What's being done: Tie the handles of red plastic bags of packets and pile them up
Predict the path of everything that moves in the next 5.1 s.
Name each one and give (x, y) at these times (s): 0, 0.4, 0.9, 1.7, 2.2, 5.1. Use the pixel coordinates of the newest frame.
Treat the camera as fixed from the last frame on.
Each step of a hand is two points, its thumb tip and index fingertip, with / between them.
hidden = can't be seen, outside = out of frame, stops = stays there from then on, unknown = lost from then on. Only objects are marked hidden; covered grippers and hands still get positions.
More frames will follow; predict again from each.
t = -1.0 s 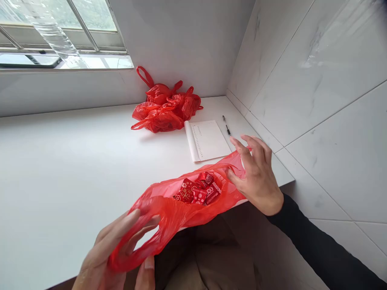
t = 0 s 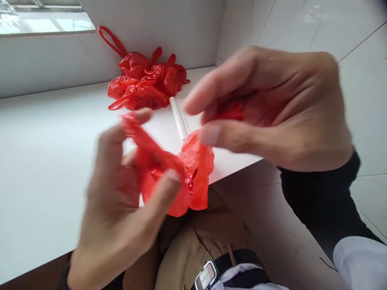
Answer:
red plastic bag of packets: (181, 181) (172, 190) hidden (161, 196) (163, 203) hidden
red plastic bag of packets: (145, 97) (145, 97) (145, 97) (145, 97) (145, 97) (131, 108)
left hand: (178, 166)/(150, 125) (157, 157)/(155, 129) unknown

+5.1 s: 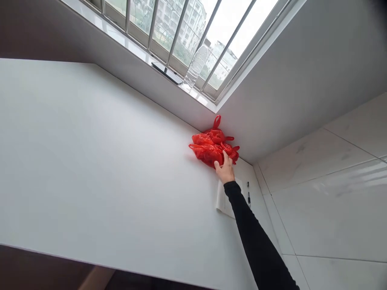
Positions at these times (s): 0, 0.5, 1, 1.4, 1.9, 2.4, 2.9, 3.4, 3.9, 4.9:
red plastic bag of packets: (210, 155) (204, 202) (211, 250) (216, 255) (228, 256) (252, 266) (242, 268) (227, 259) (227, 281) (217, 270)
red plastic bag of packets: (225, 149) (214, 163) (203, 168) stops
right hand: (217, 162)/(221, 154) (223, 203)/(222, 193) (224, 267)/(221, 252) (232, 255)/(233, 245) (244, 249)/(241, 231) (288, 259)/(297, 244) (246, 275)/(242, 276) (231, 275)/(222, 246) (240, 252)/(236, 247) (213, 272)/(203, 263)

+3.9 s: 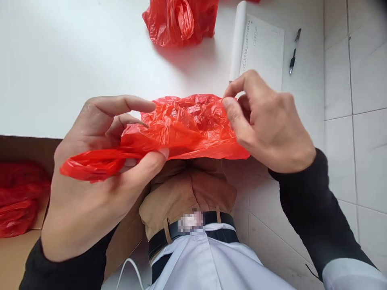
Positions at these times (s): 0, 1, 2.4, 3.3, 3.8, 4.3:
red plastic bag of packets: (184, 129) (156, 123) (158, 118) (183, 121) (176, 122) hidden
left hand: (171, 146)/(160, 116) (74, 74)/(107, 98) (43, 78)/(79, 85) unknown
right hand: (227, 105)/(224, 104) (184, 132)/(172, 127) (194, 124)/(176, 118) (231, 109)/(222, 119) (253, 119)/(252, 86) unknown

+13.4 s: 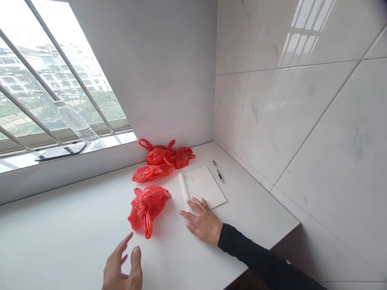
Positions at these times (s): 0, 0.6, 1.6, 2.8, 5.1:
red plastic bag of packets: (148, 207) (168, 202) (176, 200) (175, 212) (188, 230)
right hand: (189, 225)/(182, 214) (188, 201)/(179, 192) (210, 179)/(205, 172) (206, 201)/(207, 196) (200, 219)/(196, 222)

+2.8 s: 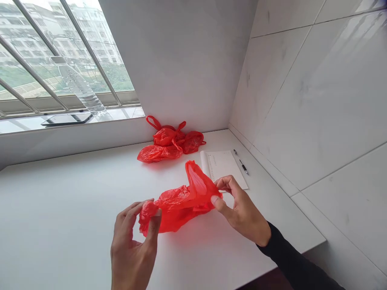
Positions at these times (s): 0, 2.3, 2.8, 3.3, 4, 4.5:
red plastic bag of packets: (178, 205) (192, 225) (183, 226) (177, 227) (186, 220) (169, 248)
right hand: (219, 198)/(220, 193) (206, 214)/(201, 216) (196, 216)/(185, 207) (207, 226)/(191, 220) (205, 198)/(200, 194) (182, 195)/(181, 195)

